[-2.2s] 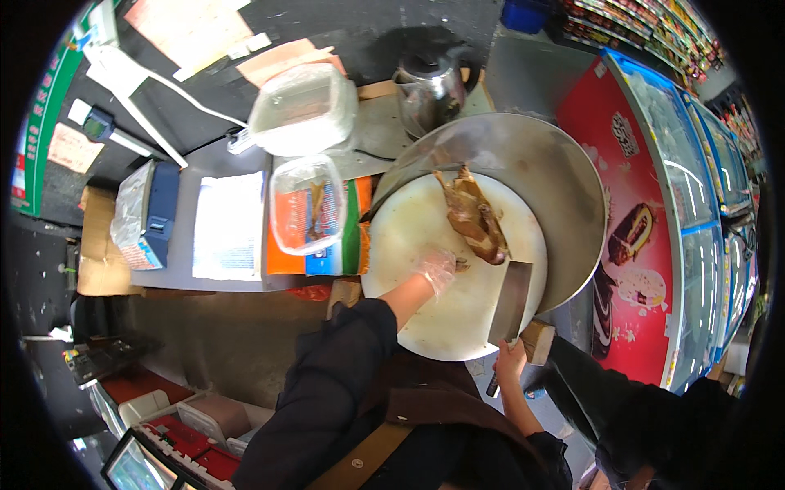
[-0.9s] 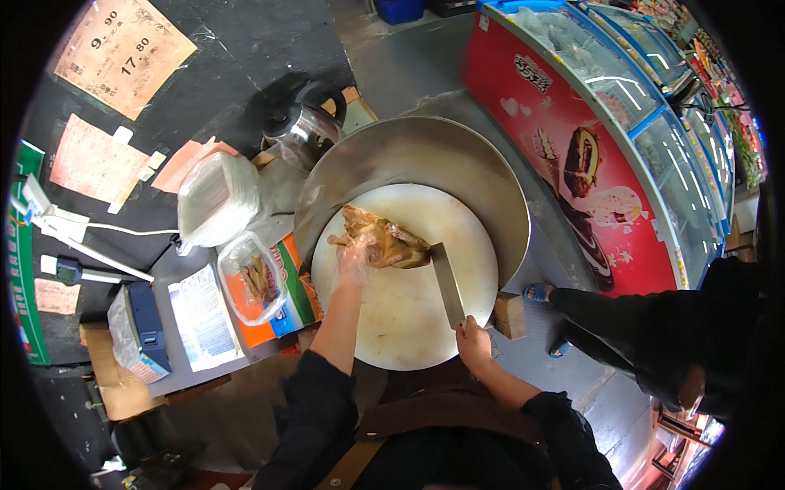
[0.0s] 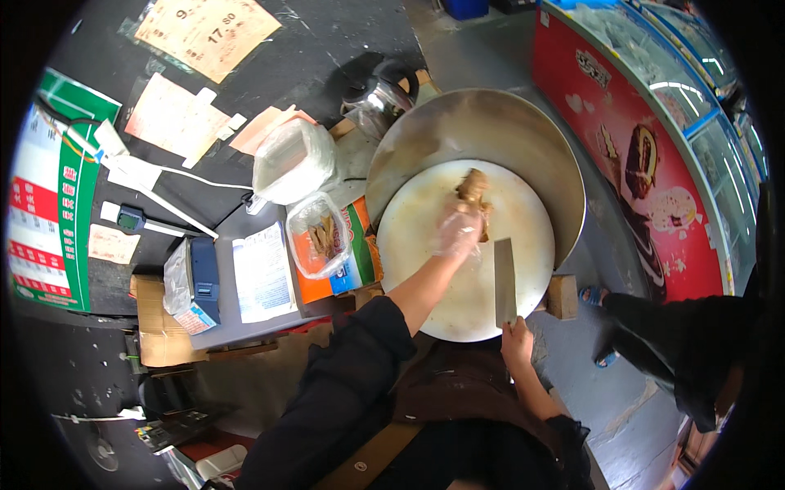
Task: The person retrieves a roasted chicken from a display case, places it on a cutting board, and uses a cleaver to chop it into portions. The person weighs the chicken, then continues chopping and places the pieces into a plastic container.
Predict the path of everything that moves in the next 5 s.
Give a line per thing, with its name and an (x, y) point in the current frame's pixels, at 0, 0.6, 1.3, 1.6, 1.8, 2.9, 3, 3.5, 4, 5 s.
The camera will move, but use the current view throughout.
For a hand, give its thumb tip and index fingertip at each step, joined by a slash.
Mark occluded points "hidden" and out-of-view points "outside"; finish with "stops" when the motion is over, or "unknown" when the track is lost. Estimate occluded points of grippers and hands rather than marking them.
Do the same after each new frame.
steel cleaver: (505, 287) (504, 283) (483, 285) (483, 280) (482, 283) (480, 246) (473, 242) (437, 264) (440, 256) (435, 281)
roasted chicken: (470, 206) (444, 206) stops
small narrow chicken piece: hidden (329, 228) (314, 231) (306, 223) (310, 219) (442, 262) (442, 259) (439, 265) (452, 263) (451, 287)
left hand: (479, 206)/(467, 202) (330, 242)/(328, 239) (322, 242)/(321, 243) (308, 230)/(309, 235) (311, 229)/(311, 233) (439, 278)/(437, 278) (437, 273)/(433, 265) (435, 282)/(427, 278) (447, 279)/(443, 275) (450, 304)/(444, 302)
right hand: (507, 324)/(512, 328) (508, 320)/(516, 322) (495, 320)/(504, 322) (495, 315)/(504, 316) (494, 318)/(503, 319) (507, 263)/(510, 263) (504, 263)/(507, 263) (466, 287)/(472, 284) (471, 283)/(478, 281) (468, 301)/(471, 299)

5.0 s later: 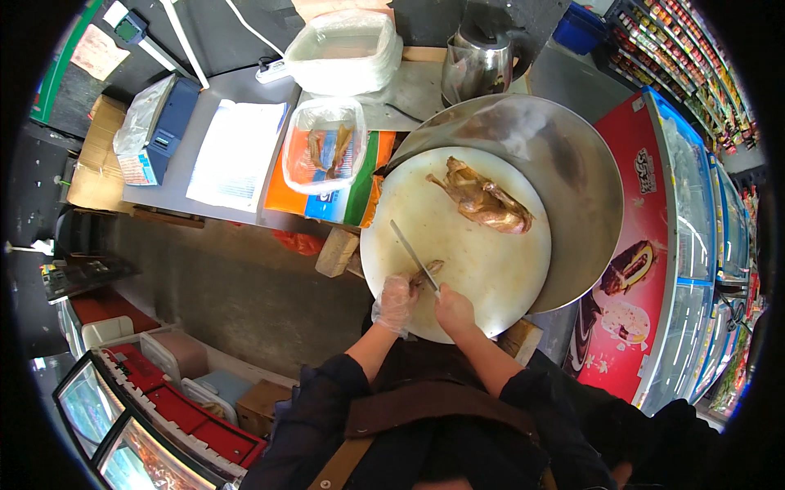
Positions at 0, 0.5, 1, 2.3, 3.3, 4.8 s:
steel cleaver: (417, 258) (420, 251) (409, 240) (490, 300) (509, 274) (468, 265)
roasted chicken: (486, 198) (486, 198) (486, 198) (486, 198) (485, 203) (486, 252)
left hand: (415, 288)/(412, 283) (417, 290)/(415, 287) (418, 285)/(416, 283) (407, 204)/(402, 198) (453, 183)/(450, 177) (479, 240)/(461, 236)
right hand: (438, 297)/(442, 297) (443, 290)/(450, 290) (432, 282)/(438, 280) (477, 329)/(477, 331) (494, 311)/(498, 316) (439, 312)/(441, 309)

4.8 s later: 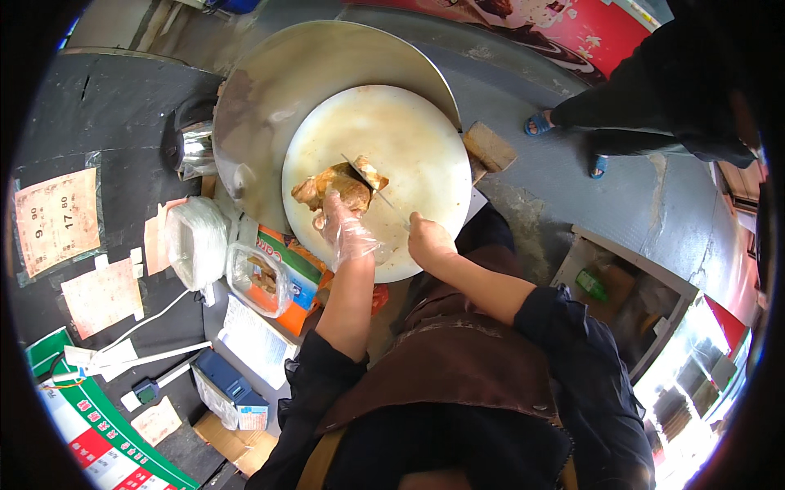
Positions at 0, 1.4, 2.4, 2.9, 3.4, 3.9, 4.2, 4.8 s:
steel cleaver: (377, 191) (348, 178) (393, 150) (441, 113) (370, 110) (395, 176) (362, 191) (304, 224)
roasted chicken: (335, 191) (333, 214) (301, 210) (295, 204) stops
roasted chicken leg: (370, 173) (370, 173) (370, 173) (349, 96) (356, 151) (391, 201) (390, 232) (402, 241)
left hand: (333, 189)/(340, 196) (381, 211)/(375, 210) (333, 238)/(329, 226) (383, 111)/(382, 113) (381, 159)/(386, 165) (421, 216)/(421, 218) (424, 246)/(424, 248) (438, 246)/(436, 247)
right hand: (416, 233)/(416, 229) (387, 168)/(384, 165) (433, 157)/(435, 154) (478, 146)/(484, 145) (416, 117)/(420, 108) (434, 157)/(435, 151) (397, 169)/(398, 163) (388, 214)/(382, 205)

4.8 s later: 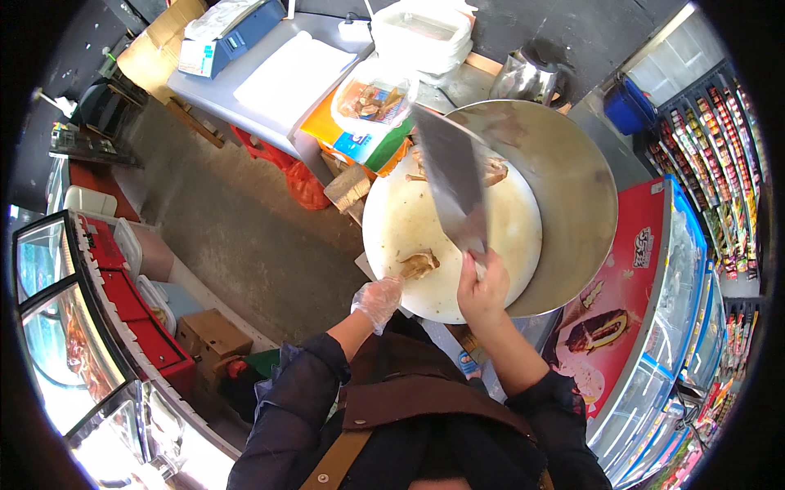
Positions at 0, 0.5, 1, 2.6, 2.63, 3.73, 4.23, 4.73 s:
steel cleaver: (455, 183) (439, 194) (441, 197) (438, 246) (438, 244) (431, 248) (469, 304) (446, 293)
roasted chicken leg: (416, 266) (415, 265) (415, 261) (396, 262) (398, 262) (402, 260) hidden hidden
left hand: (395, 288)/(393, 287) (400, 286)/(398, 285) (405, 278)/(402, 277) (396, 274)/(387, 272) (397, 273)/(388, 271) (406, 265)/(403, 263) (428, 264)/(445, 226) (434, 268)/(463, 248)
right hand: (456, 267)/(466, 263) (453, 268)/(464, 266) (454, 265)/(465, 267) (448, 284)/(456, 286) (448, 284)/(456, 285) (446, 286)/(454, 288) (453, 329)/(451, 336) (422, 310)/(418, 316)

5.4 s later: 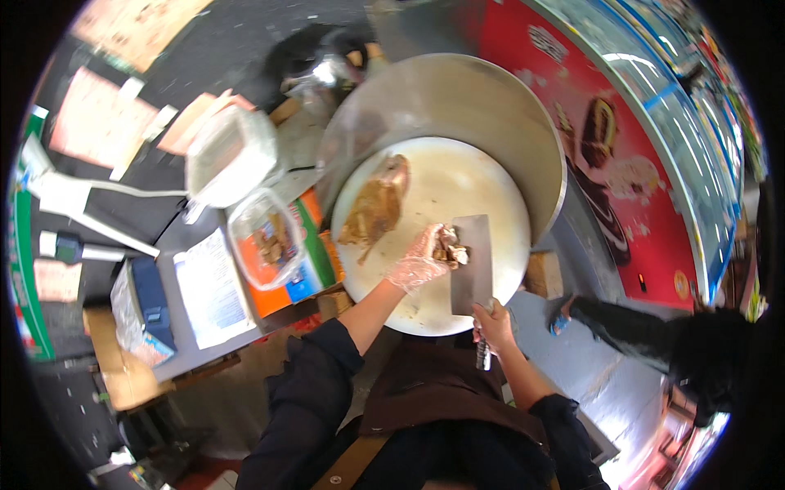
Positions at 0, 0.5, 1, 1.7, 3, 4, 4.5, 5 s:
steel cleaver: (472, 268) (308, 237) (451, 256) (422, 187) (414, 186) (433, 208) (407, 192) (411, 226)
roasted chicken: (374, 205) (374, 205) (377, 203) (426, 253) (426, 247) (420, 256) stops
bunch of chopped chicken pieces: (449, 247) (276, 233) (266, 238) stops
left hand: (454, 258)/(449, 231) (285, 240)/(277, 220) (370, 253)/(366, 247) (445, 295)/(437, 298) (446, 290)/(445, 289) (438, 296)/(434, 295) (439, 296)/(437, 295) (442, 286)/(438, 285)
right hand: (473, 306)/(476, 307) (327, 267)/(337, 268) (463, 297)/(474, 303) (471, 212)/(481, 208) (463, 214)/(474, 207) (465, 221)/(473, 215) (451, 222)/(458, 216) (458, 243)/(465, 235)

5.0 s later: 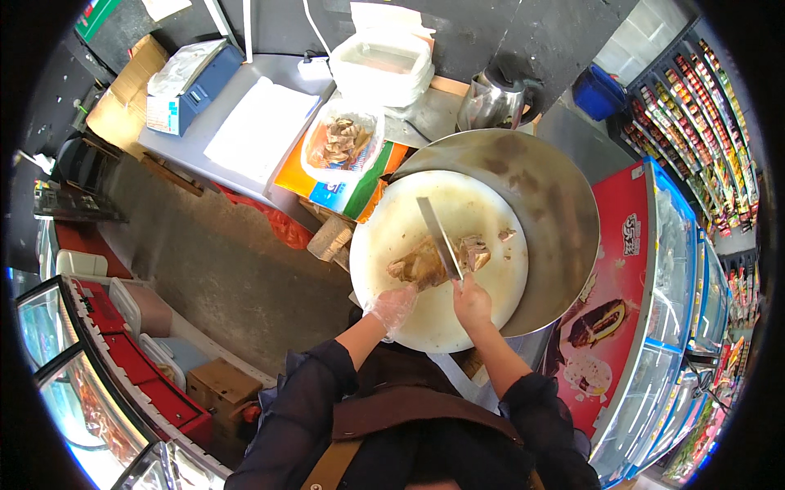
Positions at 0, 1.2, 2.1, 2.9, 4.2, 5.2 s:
steel cleaver: (440, 241) (467, 272) (450, 301) (402, 254) (417, 255) (421, 261)
roasted chicken: (421, 263) (447, 215) (464, 263) (464, 262) (464, 244) (464, 244)
left hand: (411, 300)/(409, 297) (404, 258)/(399, 255) (393, 258)/(395, 255) (390, 292)/(390, 289) (379, 287)/(380, 283) (379, 303)/(377, 300)
right hand: (456, 284)/(466, 284) (476, 305)/(484, 305) (473, 335)/(483, 334) (423, 292)/(430, 291) (436, 293)/(445, 290) (438, 301)/(446, 299)

